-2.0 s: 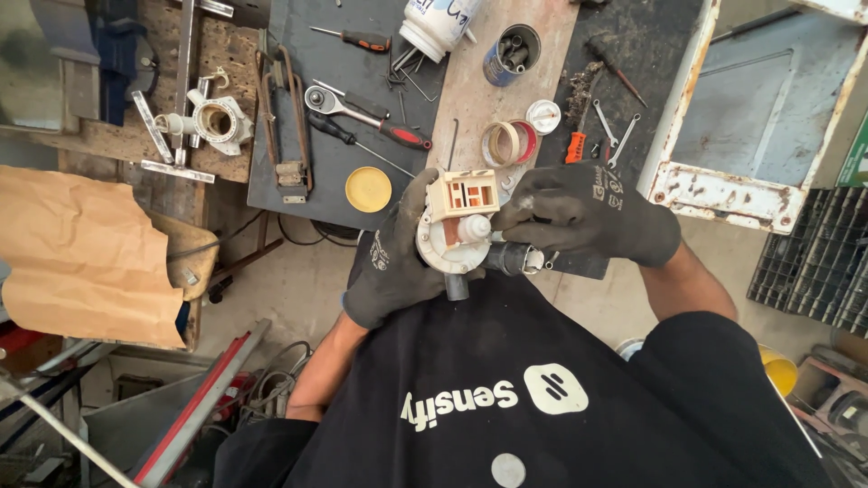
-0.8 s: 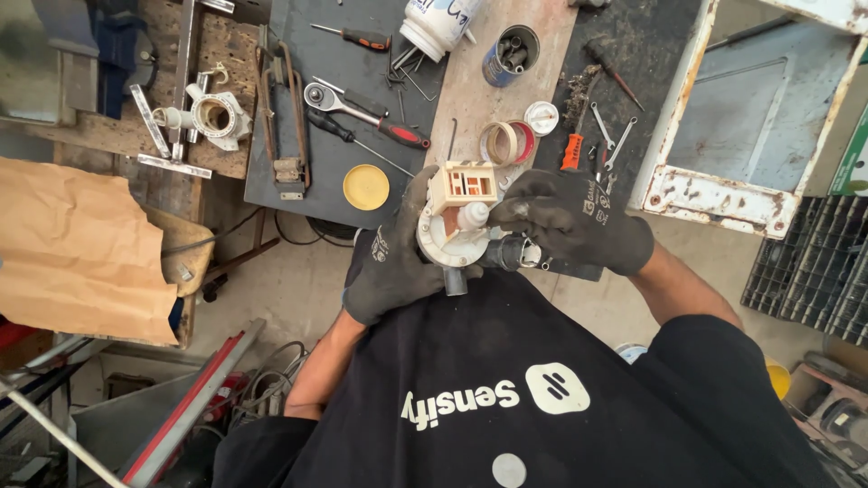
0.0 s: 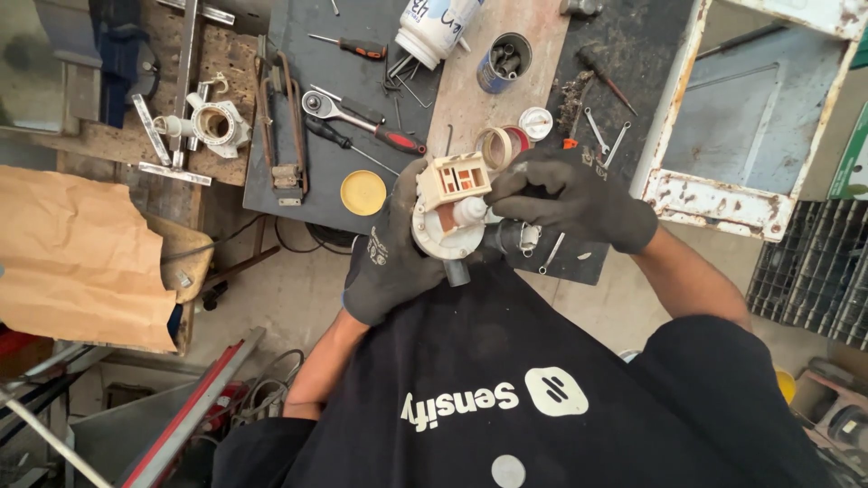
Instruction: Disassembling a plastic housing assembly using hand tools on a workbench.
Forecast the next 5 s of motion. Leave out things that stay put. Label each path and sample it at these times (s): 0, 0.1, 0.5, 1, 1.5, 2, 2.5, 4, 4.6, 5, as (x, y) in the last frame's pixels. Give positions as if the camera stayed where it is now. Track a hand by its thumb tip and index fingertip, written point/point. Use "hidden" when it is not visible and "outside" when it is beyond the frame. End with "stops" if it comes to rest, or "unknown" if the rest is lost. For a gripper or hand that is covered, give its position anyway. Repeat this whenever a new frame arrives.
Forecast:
plastic pump assembly with cream motor housing: (454, 211) (454, 210) (446, 202) (480, 205) (436, 234) (447, 246) (458, 225) (462, 230) stops
small silver wrench: (494, 217) (497, 217) (545, 146) (526, 172) (513, 190) (489, 222) (486, 249) hidden hidden hidden
left hand: (473, 248)/(398, 149) (473, 242)/(394, 148) (472, 221)/(371, 145) (479, 255)/(433, 173) (424, 210)/(434, 172) (452, 249)/(432, 185) (461, 249)/(462, 197) (488, 254)/(449, 189) (485, 258)/(454, 189) (490, 259)/(461, 190)
right hand: (495, 219)/(495, 210) (496, 215)/(497, 208) (544, 150)/(536, 140) (514, 138)/(511, 149) (521, 183)/(522, 177) (496, 235)/(499, 219) (489, 258)/(492, 261) (497, 250)/(495, 259) (505, 247)/(502, 256) (512, 252)/(492, 246)

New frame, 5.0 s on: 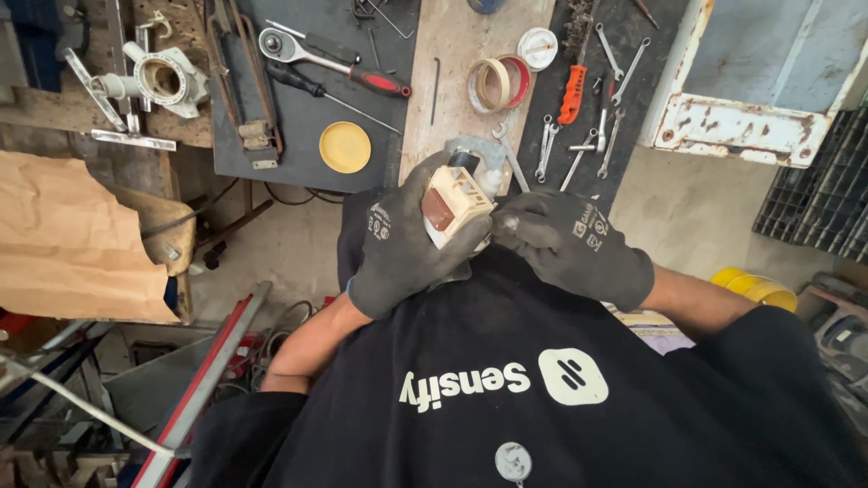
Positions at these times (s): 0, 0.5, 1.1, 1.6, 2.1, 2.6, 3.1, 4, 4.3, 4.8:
plastic pump assembly with cream motor housing: (457, 206) (459, 208) (458, 208) (460, 208) (461, 204) (463, 210) (464, 207) (436, 252) (438, 245) (438, 212)
left hand: (488, 233)/(451, 153) (496, 224)/(468, 150) (489, 223)/(460, 156) (488, 220)/(462, 157) (484, 212)/(459, 171) (497, 232)/(460, 160) (494, 227)/(457, 157) (489, 297)/(411, 259) (485, 286)/(419, 253) (505, 255)/(423, 191)
right hand: (513, 225)/(490, 220) (502, 230)/(496, 227) (479, 233)/(495, 225) (498, 228)/(491, 225) (505, 217)/(491, 192) (501, 236)/(511, 237) (515, 235)/(512, 243) (483, 248)/(494, 247) (486, 250)/(489, 235) (487, 242)/(478, 211)

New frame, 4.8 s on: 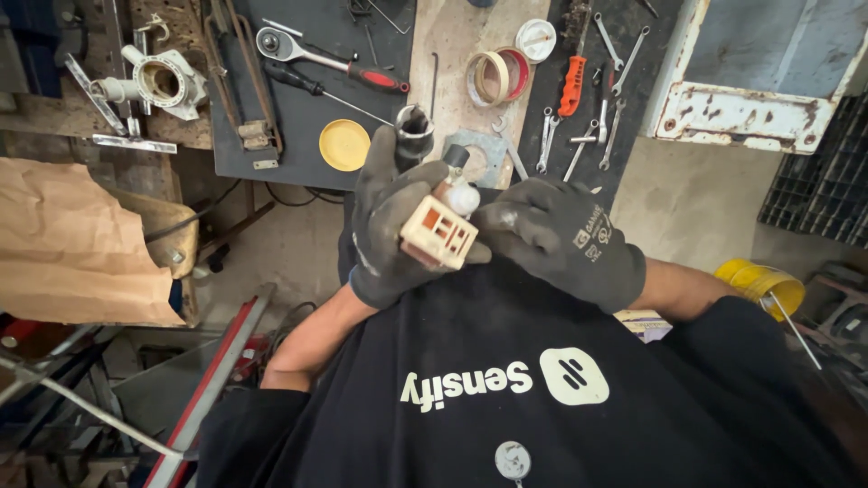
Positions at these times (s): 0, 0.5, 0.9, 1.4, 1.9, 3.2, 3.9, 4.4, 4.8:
plastic pump assembly with cream motor housing: (438, 206) (438, 193) (442, 187) (443, 205) (443, 203) (447, 198) (446, 197) (451, 202) (456, 200)
small silver wrench: hidden hidden (475, 211) (491, 197) (490, 201) (492, 197) hidden hidden hidden
left hand: (506, 248)/(422, 185) (490, 219)/(429, 154) (465, 211)/(444, 146) (463, 237)/(446, 182) (475, 231)/(447, 176) (463, 221)/(458, 161) (470, 220)/(471, 161) (476, 228)/(474, 171) (477, 218)/(469, 161)
right hand: (488, 237)/(479, 206) (494, 209)/(490, 198) (521, 187)/(501, 186) (503, 201)/(506, 197) (503, 195)/(495, 192) (503, 188)/(500, 199) (508, 186)/(510, 177) (511, 211)/(522, 202) (521, 193)/(518, 200)

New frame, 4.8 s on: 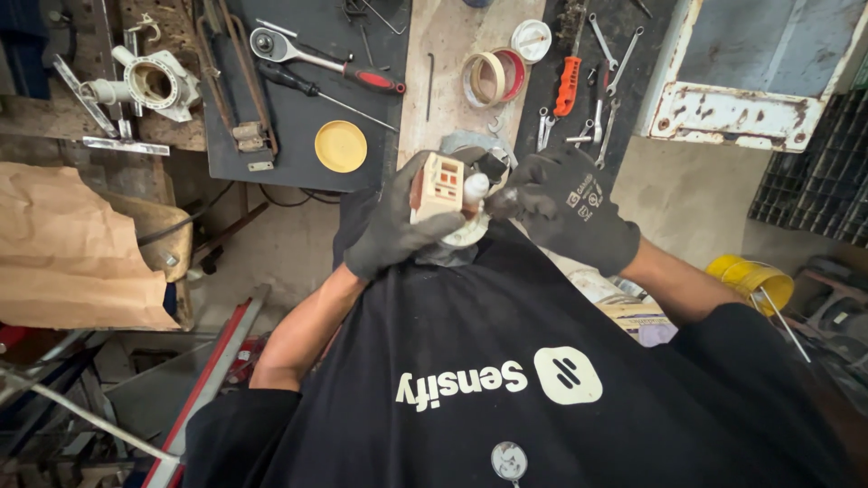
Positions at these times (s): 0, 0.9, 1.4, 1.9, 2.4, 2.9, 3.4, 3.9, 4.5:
plastic pump assembly with cream motor housing: (456, 199) (459, 194) (444, 191) (444, 219) (440, 225) (438, 215) (444, 239) (448, 232) (446, 211)
small silver wrench: hidden (487, 185) (505, 157) (478, 199) (474, 205) hidden hidden hidden hidden
left hand: (478, 218)/(469, 161) (462, 158)/(479, 139) (451, 175)/(445, 130) (493, 258)/(447, 197) (486, 270)/(438, 196) (489, 243)/(433, 183) (464, 277)/(442, 238) (470, 265)/(449, 221) (486, 246)/(443, 188)
right hand: (519, 192)/(517, 200) (502, 170)/(497, 168) (525, 160)/(529, 143) (490, 213)/(498, 192) (486, 211)/(494, 191) (472, 220)/(475, 199) (491, 220)/(473, 193) (484, 215)/(477, 198) (487, 200)/(476, 184)

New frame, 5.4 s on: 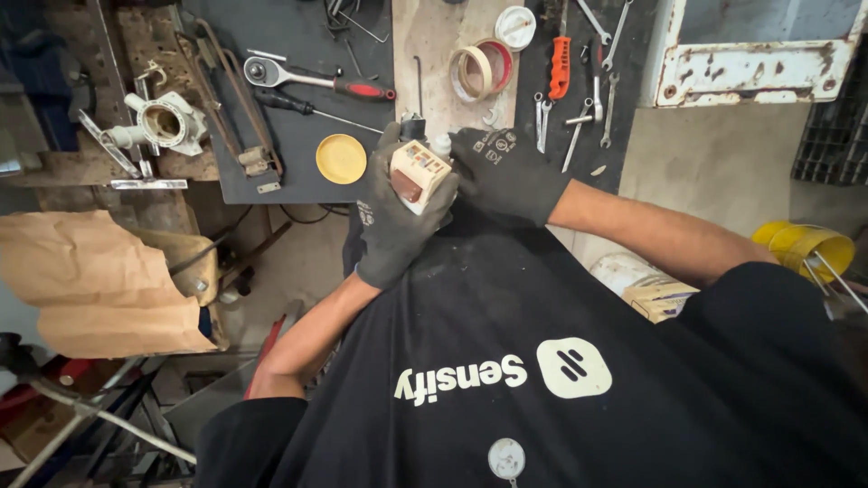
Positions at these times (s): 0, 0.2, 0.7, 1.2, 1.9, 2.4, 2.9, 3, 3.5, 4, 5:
plastic pump assembly with cream motor housing: (422, 171) (426, 170) (425, 182) (422, 184) (422, 176) (421, 178) (426, 179) (426, 181) (423, 178) (507, 216) (638, 200)
small silver wrench: hidden hidden hidden hidden (456, 172) (457, 170) (462, 172) (466, 170) (487, 158) (562, 199) hidden
left hand: (457, 194)/(412, 142) (462, 194)/(415, 138) (455, 187)/(418, 144) (434, 163)/(428, 139) (417, 145)/(425, 119) (422, 145)/(432, 120) (427, 147)/(435, 117) (430, 148)/(432, 114) (463, 201)/(432, 136) (525, 234)/(521, 182) (647, 252)/(658, 208)
right hand: (448, 176)/(457, 155) (449, 181)/(463, 166) (437, 173)/(457, 165) (442, 187)/(455, 168) (463, 174)/(459, 162) (470, 170)/(474, 167) (467, 167)/(476, 164) (477, 163)/(483, 162) (511, 160)/(510, 155) (557, 205)/(592, 187) (679, 173)/(672, 146)

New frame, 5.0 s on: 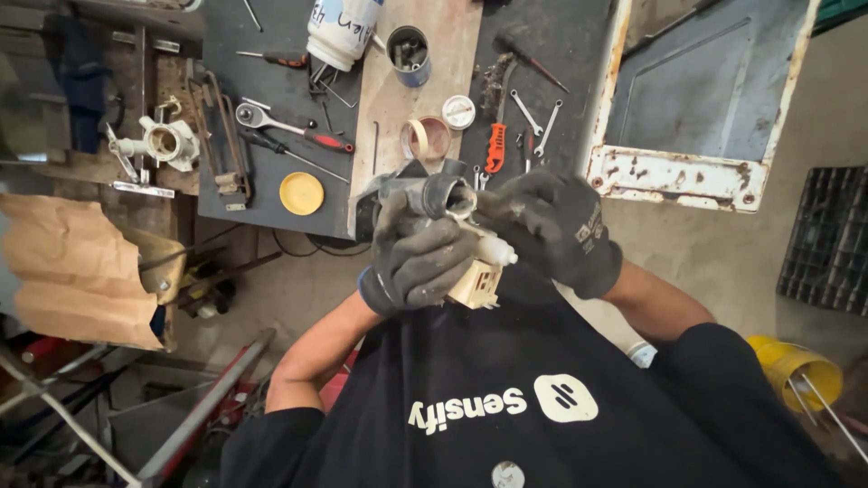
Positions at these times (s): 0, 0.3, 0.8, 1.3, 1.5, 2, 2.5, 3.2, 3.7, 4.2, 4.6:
plastic pump assembly with cream motor housing: (450, 230) (444, 225) (410, 212) (418, 211) (412, 213) (412, 200) (421, 205) (420, 212) (425, 197) (421, 200) (436, 225)
small silver wrench: hidden hidden (443, 187) (455, 200) (480, 185) (461, 218) hidden hidden hidden (496, 195) (463, 199)
left hand: (454, 274)/(468, 240) (449, 287)/(466, 245) (437, 226)/(431, 209) (412, 179)/(432, 146) (416, 224)/(429, 154) (458, 260)/(401, 175) (480, 261)/(415, 189) (433, 251)/(428, 239) (471, 201)/(428, 193) (456, 220)/(434, 185) (474, 234)/(451, 251)
right hand: (492, 216)/(487, 195) (486, 196)/(469, 179) (463, 188)/(467, 177) (486, 198)/(459, 199) (480, 201)/(481, 192) (464, 227)/(486, 213) (462, 230)/(464, 226) (472, 237)/(458, 219) (468, 223)/(474, 210) (497, 199)/(524, 201) (486, 226)/(473, 198)

